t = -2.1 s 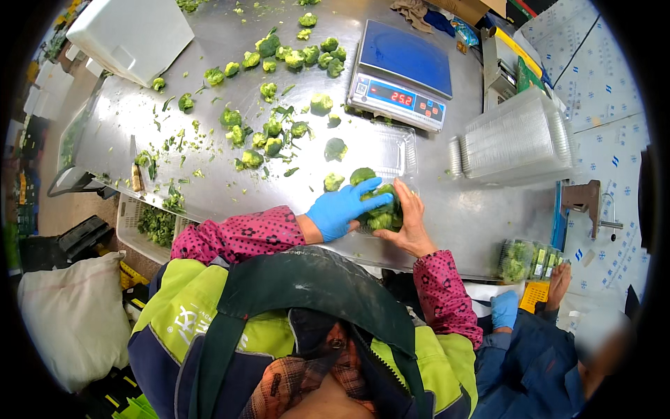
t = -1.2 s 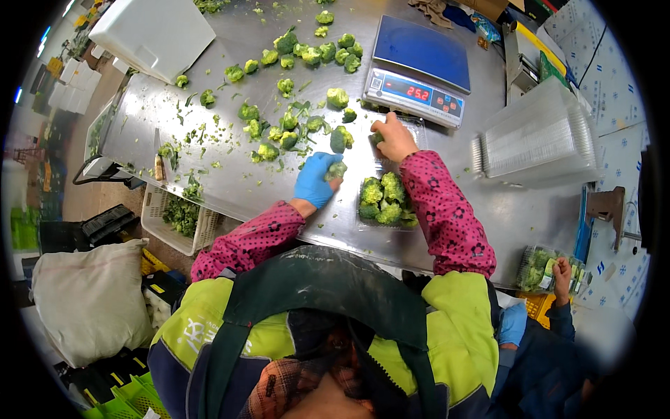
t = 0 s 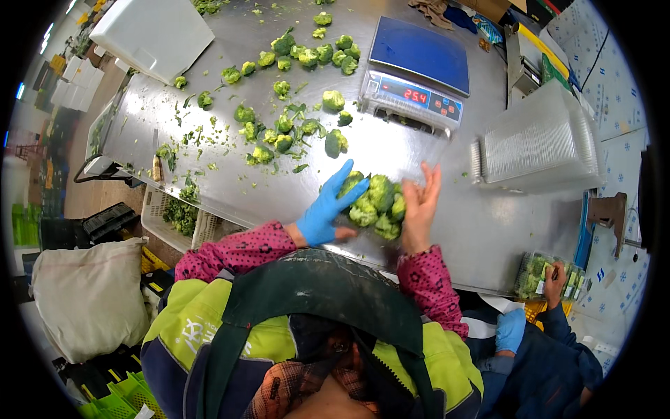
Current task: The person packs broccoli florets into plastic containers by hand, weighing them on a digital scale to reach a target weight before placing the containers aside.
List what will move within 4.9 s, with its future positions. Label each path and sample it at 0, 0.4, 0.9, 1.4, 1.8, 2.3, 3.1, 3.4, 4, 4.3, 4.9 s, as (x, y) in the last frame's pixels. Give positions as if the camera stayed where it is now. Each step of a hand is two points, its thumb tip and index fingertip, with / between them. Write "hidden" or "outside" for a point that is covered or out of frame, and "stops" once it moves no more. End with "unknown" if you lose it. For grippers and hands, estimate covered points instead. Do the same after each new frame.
clear plastic clamshell container: (383, 193) (424, 63) (424, 49) (421, 43) (421, 43) (421, 43) (423, 47) (420, 72) (388, 172) stops
dark green broccoli floret: (335, 144) (335, 144) (335, 144) (331, 143) (443, 66) (436, 57) (438, 62) (435, 91) (393, 201) (393, 201) hidden
round green broccoli floret: hidden hidden hidden hidden hidden hidden hidden hidden (345, 212) (345, 212) (377, 181)
left hand: (357, 232)/(368, 182) (399, 107)/(413, 52) (403, 81)/(405, 26) (319, 140)/(327, 121) (326, 149)/(330, 133) (301, 127)/(300, 109) (390, 52)/(383, 43) (390, 82)/(384, 70) (328, 174)/(333, 152) (283, 150)/(291, 134) (365, 191)/(372, 162)
right hand: (409, 183)/(432, 165) (457, 61)/(463, 57) (466, 49)/(468, 51) (331, 162)/(325, 142) (427, 79)/(446, 60) (471, 100)/(491, 89) (474, 48)/(466, 48) (469, 79)/(464, 71) (444, 188)/(444, 176) (393, 213)/(403, 195) (376, 198)/(391, 172)

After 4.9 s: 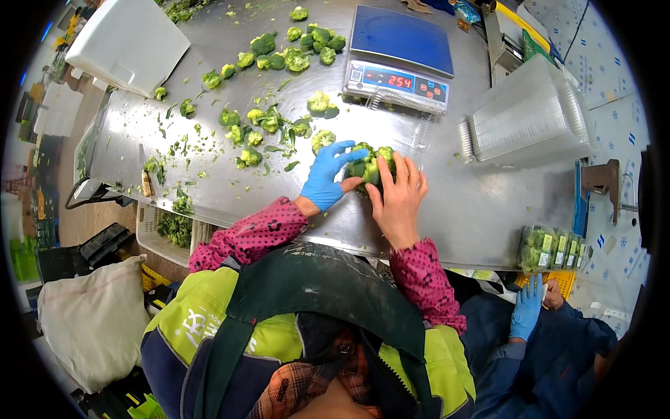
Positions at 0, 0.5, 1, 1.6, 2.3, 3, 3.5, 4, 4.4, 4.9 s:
clear plastic clamshell container: (381, 162) (390, 168) (389, 162) (383, 172) (386, 174) (381, 174) (393, 180) (506, 230) stops
clear plastic clamshell container: hidden hidden hidden hidden hidden hidden hidden hidden (567, 109) (604, 96)
round green broccoli floret: (372, 172) (385, 177) hidden hidden hidden hidden hidden hidden hidden hidden
left hand: (360, 182)/(363, 152) (384, 193)/(377, 150) (394, 199)/(381, 148) (346, 179)/(337, 159) (343, 188)/(342, 166) (342, 190)/(337, 178) (354, 195)/(353, 182) (356, 200)/(363, 190) (339, 197)/(345, 187) (316, 195)/(319, 180)
right hand: (372, 189)/(384, 161) (413, 150)/(432, 137) (425, 144)/(431, 137) (412, 203)/(405, 198) (410, 203)/(410, 198) (409, 207)/(411, 200) (428, 215)/(429, 210) (566, 157)/(582, 147) (550, 107)/(551, 111) (597, 124)/(595, 119)

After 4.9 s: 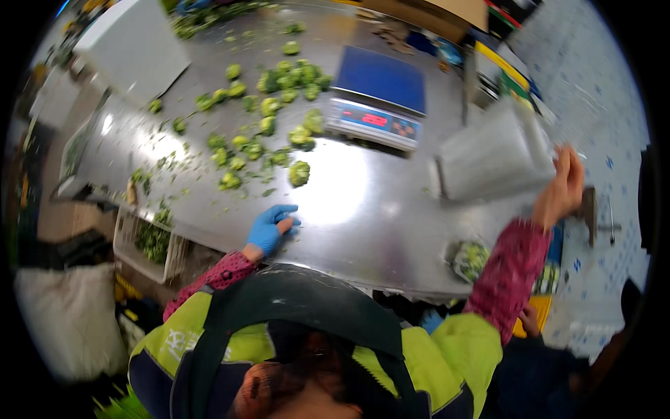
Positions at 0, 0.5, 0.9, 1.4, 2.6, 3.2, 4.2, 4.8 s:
clear plastic clamshell container: (571, 126) (383, 183) (362, 209) (362, 209) (362, 209) (362, 209) (374, 200) (364, 198)
bunch of broccoli florets: hidden (300, 79) (300, 79) (284, 92) (272, 115) (294, 123) (355, 211) (351, 209)
left hand: (290, 220)/(293, 207) (231, 196)/(213, 152) (245, 142)/(236, 106) (241, 116)/(245, 77) (252, 141)/(264, 93) (284, 139)/(300, 100) (338, 232)/(351, 189) (314, 148)/(321, 122)
right hand: (560, 153)/(559, 148) (350, 233)/(351, 197) (278, 144)/(283, 109) (313, 99)/(303, 71) (279, 143)/(282, 96) (292, 150)/(310, 99) (396, 191)/(416, 187) (378, 205)/(388, 188)

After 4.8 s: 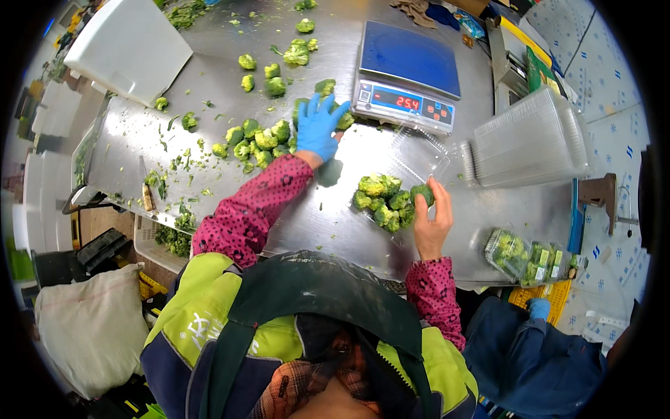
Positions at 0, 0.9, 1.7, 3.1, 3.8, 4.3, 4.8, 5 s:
clear plastic clamshell container: (400, 189) (406, 189) (437, 65) (422, 51) (422, 51) (425, 66) (395, 181) (389, 185)
bunch of broccoli florets: (386, 201) (392, 203) (429, 74) (421, 53) (421, 53) (424, 69) (390, 187) (386, 194)
green broccoli floret: (329, 173) (329, 173) (329, 173) (329, 173) (329, 173) (440, 76) hidden hidden
left hand: (341, 135)/(347, 107) (400, 191)/(402, 164) (312, 143)/(317, 115) (334, 143)/(339, 121) (297, 157)/(304, 149) (351, 136)/(356, 113) (362, 173)/(373, 146) (371, 176)/(379, 157)
right hand: (414, 197)/(424, 179) (426, 184)/(427, 178) (468, 61)/(465, 60) (466, 100)/(472, 92) (459, 142)/(456, 135) (442, 107)/(445, 102) (406, 222)/(412, 209) (408, 224)/(421, 211)

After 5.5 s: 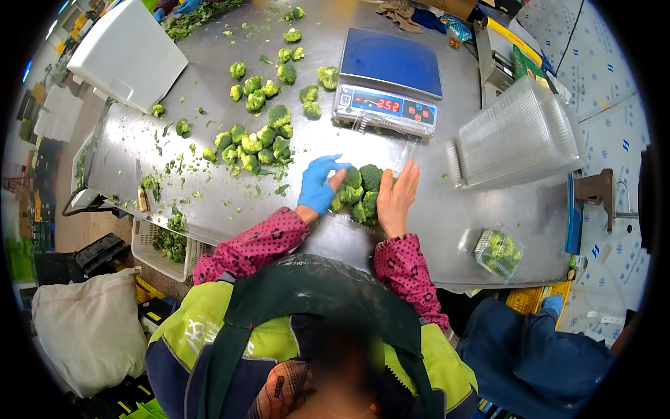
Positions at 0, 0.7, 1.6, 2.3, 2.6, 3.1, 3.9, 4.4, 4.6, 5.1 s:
clear plastic clamshell container: (365, 183) (362, 191) (363, 196) (362, 191) (381, 190) (383, 190) (407, 201) (515, 256) stops
clear plastic clamshell container: hidden hidden hidden hidden hidden hidden hidden hidden (554, 122) (567, 111)
bunch of broccoli florets: (359, 193) (361, 190) (365, 193) (362, 190) (381, 187) (381, 188) (407, 203) (505, 249) stops
left hand: (345, 177)/(349, 165) (314, 182)/(315, 173) (325, 218)/(321, 202) (333, 215)/(328, 204) (351, 226)/(350, 225) (356, 233)/(356, 236) (323, 216)/(326, 219) (327, 220)/(332, 219) (329, 221)/(334, 219) (319, 220)/(323, 217)
right hand: (383, 174)/(411, 161) (411, 190)/(413, 180) (393, 223)/(391, 211) (395, 212)/(394, 208) (373, 226)/(378, 225) (373, 229)/(383, 223) (439, 233)/(440, 230) (553, 155)/(564, 149) (537, 130)/(543, 133) (581, 127)/(580, 129)

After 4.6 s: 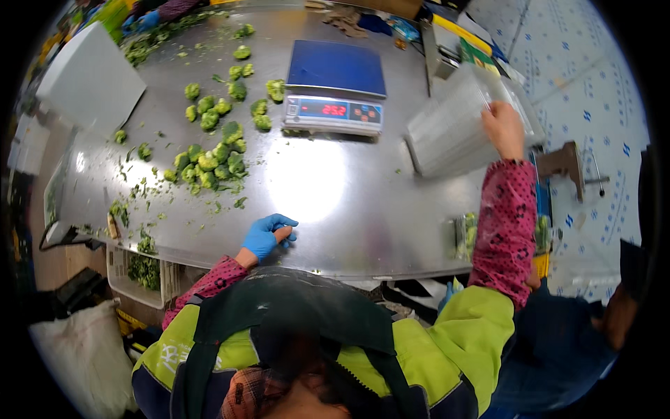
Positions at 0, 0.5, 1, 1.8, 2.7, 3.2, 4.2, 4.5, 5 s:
clear plastic clamshell container: (502, 105) (514, 92) (330, 198) (312, 210) stops
bunch of broccoli florets: hidden hidden hidden (253, 117) (242, 143) (272, 152) (324, 210) (321, 208) (312, 215)
left hand: (289, 229)/(294, 226) (279, 229)/(284, 225) (203, 210)/(179, 185) (226, 98)/(220, 84) (228, 155)/(227, 114) (259, 162)/(258, 127) (307, 229)/(314, 179) (317, 235)/(313, 190) (287, 229)/(295, 220)
right hand: (485, 115)/(492, 117) (530, 105)/(529, 107) (352, 231)/(349, 222) (259, 94)/(265, 88) (245, 153)/(248, 114) (266, 167)/(275, 121) (346, 237)/(353, 188) (354, 194)/(368, 176) (323, 229)/(326, 207)

